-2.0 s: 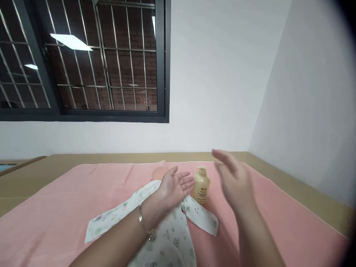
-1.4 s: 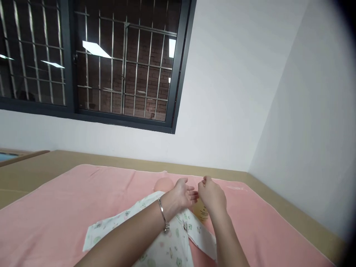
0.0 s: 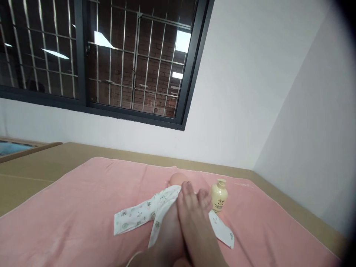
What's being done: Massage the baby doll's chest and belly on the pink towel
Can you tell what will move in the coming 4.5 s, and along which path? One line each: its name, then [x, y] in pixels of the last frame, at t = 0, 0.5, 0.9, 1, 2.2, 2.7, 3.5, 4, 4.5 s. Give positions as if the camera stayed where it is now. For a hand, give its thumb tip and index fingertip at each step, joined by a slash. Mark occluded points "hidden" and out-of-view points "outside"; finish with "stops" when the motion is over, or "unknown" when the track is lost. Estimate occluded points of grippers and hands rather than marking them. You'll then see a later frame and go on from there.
baby doll in white patterned pajamas: [170, 206] [170, 206] [170, 206] [170, 206] [170, 206] [170, 206] [170, 206] [170, 206] [184, 227]
right hand: [165, 231]/[176, 192] [170, 230]/[168, 205] [195, 218]/[197, 184] [188, 214]/[196, 182] unknown

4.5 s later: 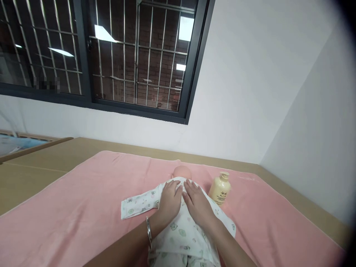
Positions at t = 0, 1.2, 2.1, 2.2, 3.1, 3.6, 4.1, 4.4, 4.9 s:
left hand: [180, 185]/[182, 182] [178, 191]/[179, 183] [180, 190]/[179, 184] [180, 190]/[179, 184] [182, 194]/[182, 190] [180, 193]/[181, 189] [180, 192]/[181, 183] [180, 192]/[181, 183] [180, 194]/[184, 189]
right hand: [182, 195]/[180, 184] [189, 191]/[191, 184] [188, 194]/[188, 185] [188, 194]/[187, 189] [190, 195]/[187, 182] [188, 195]/[186, 188] [189, 195]/[185, 185] [188, 193]/[185, 184] [189, 193]/[188, 182]

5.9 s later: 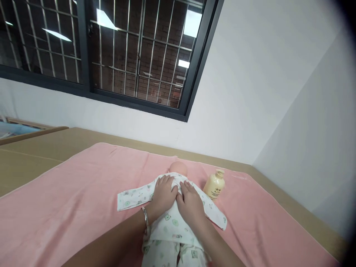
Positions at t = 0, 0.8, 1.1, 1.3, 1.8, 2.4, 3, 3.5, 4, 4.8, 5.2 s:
left hand: [174, 185]/[175, 178] [175, 185]/[176, 178] [175, 185]/[176, 178] [175, 185]/[176, 178] [175, 185]/[176, 178] [176, 186]/[176, 180] [176, 186]/[177, 179] [177, 187]/[176, 185] [177, 187]/[176, 178] stops

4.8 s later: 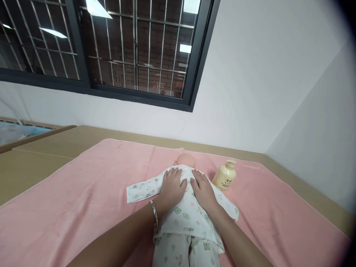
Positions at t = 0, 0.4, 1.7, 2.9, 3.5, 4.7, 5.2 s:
right hand: [192, 178]/[190, 170] [192, 178]/[191, 170] [193, 178]/[190, 173] [192, 182]/[188, 176] [191, 182]/[188, 177] [193, 179]/[191, 167] [191, 182]/[186, 172]

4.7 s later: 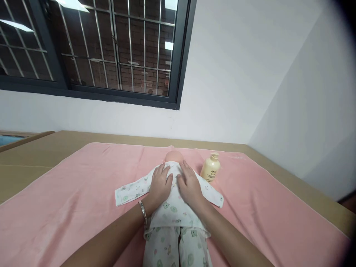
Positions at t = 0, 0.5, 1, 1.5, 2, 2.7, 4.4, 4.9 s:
left hand: [170, 174]/[170, 167] [170, 174]/[171, 166] [190, 155]/[199, 158] [197, 147]/[205, 155] [189, 157]/[198, 167] [175, 158]/[190, 163] [198, 219]/[211, 195] [156, 183]/[171, 170]
right hand: [179, 175]/[178, 164] [178, 178]/[173, 169] [215, 160]/[212, 148] [216, 161]/[211, 150] [214, 157]/[209, 151] [194, 154]/[193, 145] [238, 214]/[220, 161] unknown

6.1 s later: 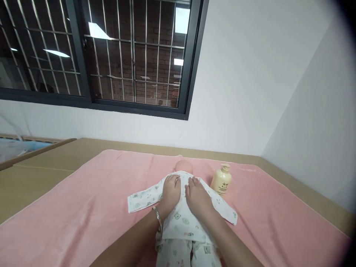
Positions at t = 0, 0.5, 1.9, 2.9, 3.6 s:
left hand: [178, 178]/[182, 177] [177, 180]/[181, 177] [182, 187]/[184, 183] [185, 184]/[185, 181] [186, 192]/[184, 181]
right hand: [188, 185]/[189, 178] [185, 191]/[184, 179] [191, 185]/[188, 182] [190, 187]/[188, 187] [193, 183]/[190, 183]

